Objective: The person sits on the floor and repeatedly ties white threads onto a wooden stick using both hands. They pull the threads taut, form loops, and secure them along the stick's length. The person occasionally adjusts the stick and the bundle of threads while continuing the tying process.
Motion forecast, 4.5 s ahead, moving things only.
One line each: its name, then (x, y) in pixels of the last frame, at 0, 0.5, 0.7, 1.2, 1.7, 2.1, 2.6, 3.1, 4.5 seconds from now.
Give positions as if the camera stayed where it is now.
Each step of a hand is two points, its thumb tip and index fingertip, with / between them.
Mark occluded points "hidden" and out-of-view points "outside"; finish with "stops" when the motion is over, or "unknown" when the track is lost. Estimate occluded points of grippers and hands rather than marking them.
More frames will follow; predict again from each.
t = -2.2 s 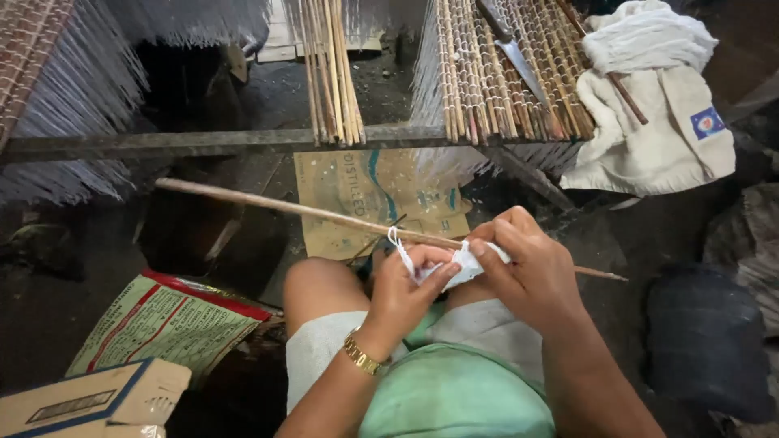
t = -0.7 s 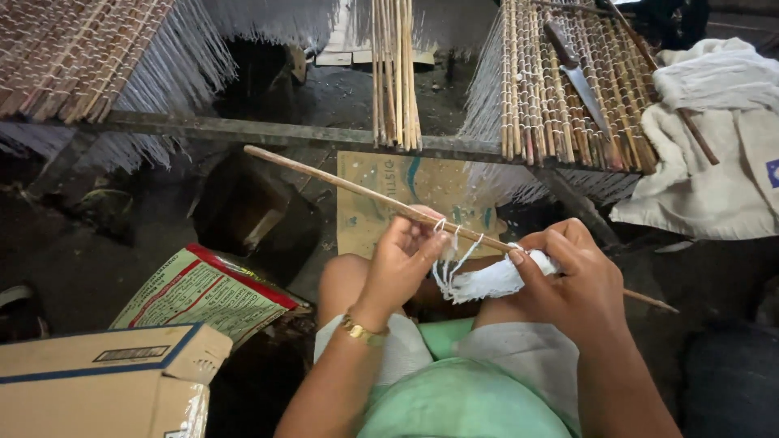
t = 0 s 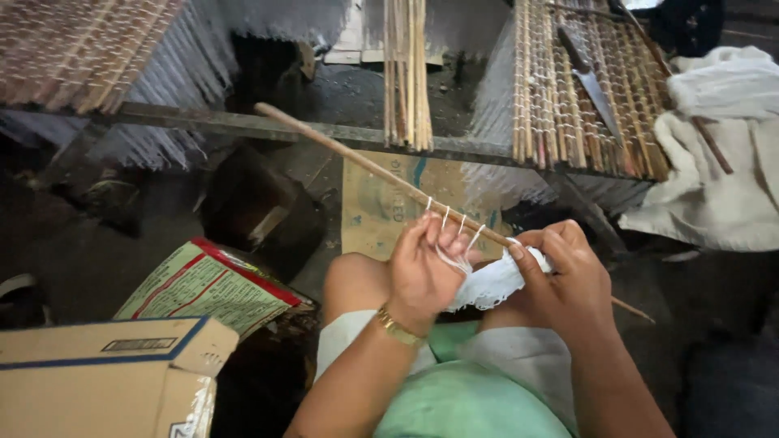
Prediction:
wooden stick strung with white threads: (453, 215) (516, 230) (538, 206) (531, 196) (410, 192) (405, 188) (386, 197) (392, 184) (418, 188)
bundle of white threads: (497, 280) (551, 277) (561, 274) (561, 266) (530, 274) (522, 277) (525, 274) (521, 277) (510, 279)
left hand: (426, 214)/(431, 239) (351, 191)/(363, 180) (361, 194)/(378, 211) (503, 226)/(517, 221) (529, 271)/(528, 261) (491, 248)/(491, 247) (515, 262)/(519, 261) (497, 245)/(507, 245) (380, 198)/(391, 196)
right hand: (513, 249)/(525, 251) (564, 252)/(571, 246) (597, 227)/(606, 221) (587, 223)/(594, 205) (565, 250)/(546, 245) (547, 256)/(557, 248) (530, 256)/(547, 257) (539, 256)/(551, 263) (550, 256)/(552, 244)

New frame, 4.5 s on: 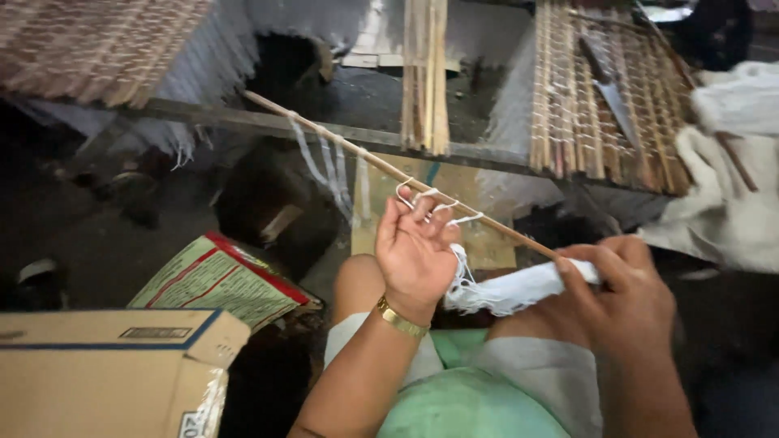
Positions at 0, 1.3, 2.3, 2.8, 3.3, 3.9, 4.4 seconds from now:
wooden stick strung with white threads: (432, 192) (488, 191) (486, 194) (411, 184) (393, 166) (371, 172) (373, 166)
bundle of white threads: (521, 287) (585, 293) (592, 295) (541, 283) (547, 283) (540, 298) (549, 292)
left hand: (394, 200)/(405, 199) (378, 177)/(382, 139) (426, 204)/(436, 187) (527, 243)/(541, 244) (532, 261)/(539, 263) (473, 232)/(494, 244) (550, 281)/(548, 278)
right hand: (562, 267)/(565, 254) (648, 254)/(646, 243) (640, 269)/(637, 250) (592, 267)/(574, 251) (575, 265)/(579, 256) (568, 271)/(577, 278) (568, 274)/(566, 271)

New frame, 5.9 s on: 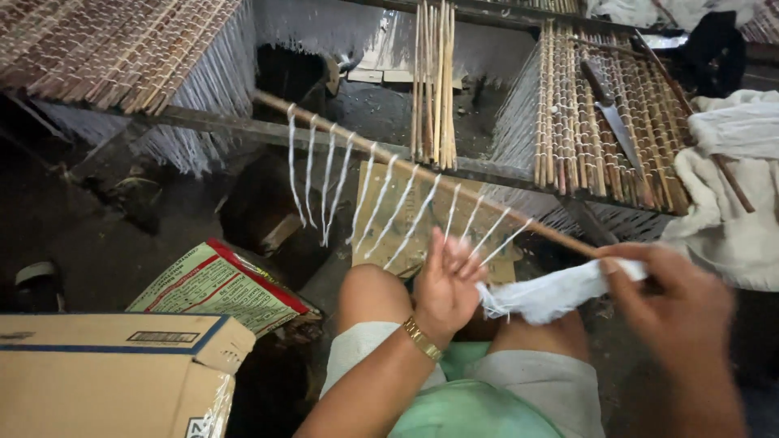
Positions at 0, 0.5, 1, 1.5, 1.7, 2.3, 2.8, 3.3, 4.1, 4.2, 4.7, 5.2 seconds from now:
wooden stick strung with white threads: (444, 184) (450, 169) (447, 184) (434, 166) (428, 166) (404, 164) (428, 161) (391, 178) (421, 176) (436, 174) (443, 171) (386, 144)
bundle of white threads: (557, 290) (571, 282) (561, 296) (561, 292) (565, 293) (554, 303) (557, 295) (631, 313) (571, 353) stops
left hand: (435, 231)/(449, 267) (530, 272)/(540, 276) (530, 259)/(533, 262) (556, 294)/(545, 279) (551, 278)/(554, 281) (525, 263)/(530, 272) (535, 270)/(537, 265) (444, 219)/(456, 219) (494, 242)/(508, 241) (512, 249)/(528, 246) (527, 264)/(536, 269) (501, 255)/(515, 263)
right hand: (609, 267)/(607, 256) (630, 257)/(607, 251) (581, 282)/(580, 276) (591, 272)/(577, 272) (571, 280)/(576, 274) (571, 277)/(581, 281) (583, 273)/(586, 260) (750, 336)/(744, 317) (617, 280)/(605, 268) (607, 292)/(587, 272) (588, 279)/(573, 260) (594, 276)/(570, 252)

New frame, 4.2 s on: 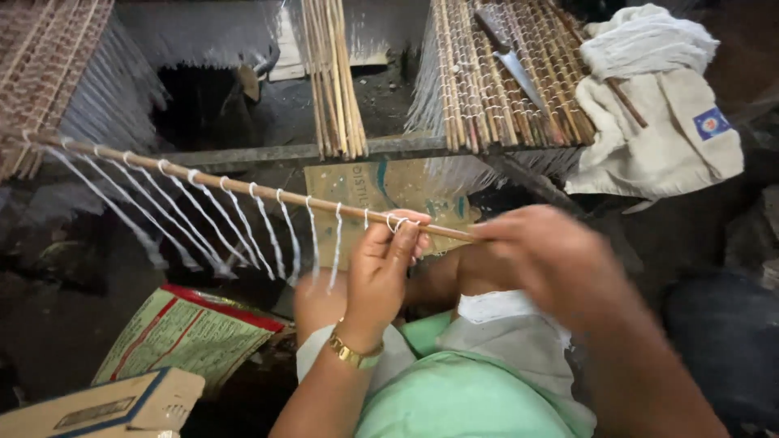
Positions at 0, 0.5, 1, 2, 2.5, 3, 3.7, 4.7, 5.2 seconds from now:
wooden stick strung with white threads: (250, 189) (248, 186) (195, 168) (448, 95) hidden hidden (59, 90) (56, 80) hidden
bare wooden stick: hidden hidden hidden hidden hidden hidden hidden (305, 71) (405, 88)
left hand: (409, 228)/(426, 221) (425, 240)/(438, 241) (409, 234)/(423, 239) (197, 83)/(224, 59) (64, 48)/(102, 31) (34, 75)/(48, 61) (49, 163)/(53, 157) (316, 119)/(311, 107) (370, 172)/(376, 166)
right hand: (505, 247)/(482, 232) (479, 240)/(465, 224) (487, 235)/(461, 217) unknown

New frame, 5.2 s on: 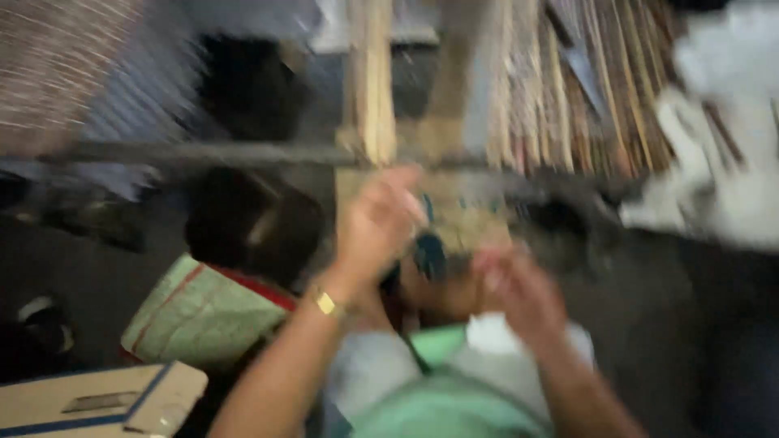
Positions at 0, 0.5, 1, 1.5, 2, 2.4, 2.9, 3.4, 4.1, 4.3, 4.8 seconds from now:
bundle of white threads: (511, 335) (511, 335) (534, 339) (538, 340) (538, 339) (539, 340) (540, 340) (541, 339) (435, 301) (444, 316) (454, 315)
bare wooden stick: (448, 91) (686, 328) (639, 403) (630, 394) (634, 409) (635, 398) (635, 400) (644, 403) (572, 350) (539, 337) (535, 334)
left hand: (397, 188)/(404, 178) (458, 351)/(463, 319) (487, 335)/(486, 322) (480, 321)/(484, 322) (480, 319)/(485, 321) (482, 320)/(487, 323) (483, 320)/(487, 324) (488, 322)/(489, 322) (462, 323)/(452, 303) (459, 309)/(442, 278) (460, 313)/(448, 283)
right hand: (511, 270)/(492, 255) outside outside/(739, 426) outside/(724, 416) outside/(732, 431) outside/(739, 426) outside/(739, 429) outside/(743, 435) (681, 401)/(667, 389) (635, 382)/(621, 379) (625, 379)/(616, 378)

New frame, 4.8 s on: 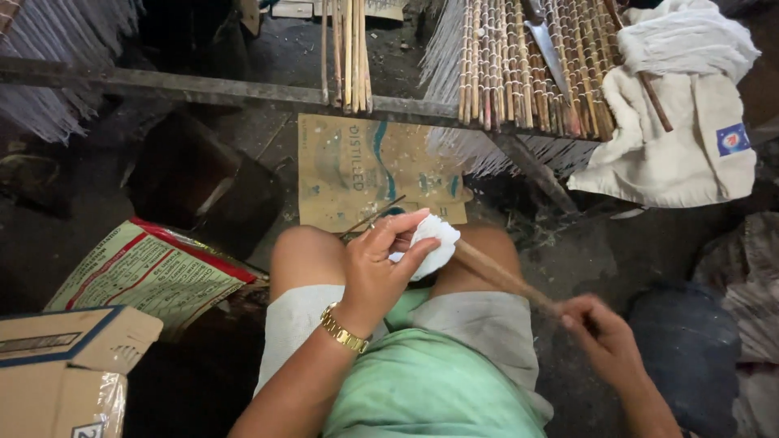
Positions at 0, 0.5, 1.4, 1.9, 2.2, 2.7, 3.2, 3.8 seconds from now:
bundle of white threads: (428, 245) (440, 257) (437, 260) (438, 276) (436, 277) (437, 276) (439, 270) (450, 269)
bare wooden stick: (497, 274) (498, 278) (492, 281) (494, 291) stops
left hand: (434, 244)/(424, 215) (447, 261)/(428, 220) (436, 245)/(432, 234) (429, 247)/(437, 259) (425, 240)/(432, 254) (416, 234)/(424, 244) (428, 248)/(431, 248) (435, 258)/(437, 259)
right hand: (569, 319)/(561, 319) (557, 318)/(548, 314) (546, 324)/(539, 317) (545, 325)/(537, 319) (542, 327)/(535, 321) (544, 326)/(536, 319) (541, 324)/(533, 319) (546, 325)/(532, 328)

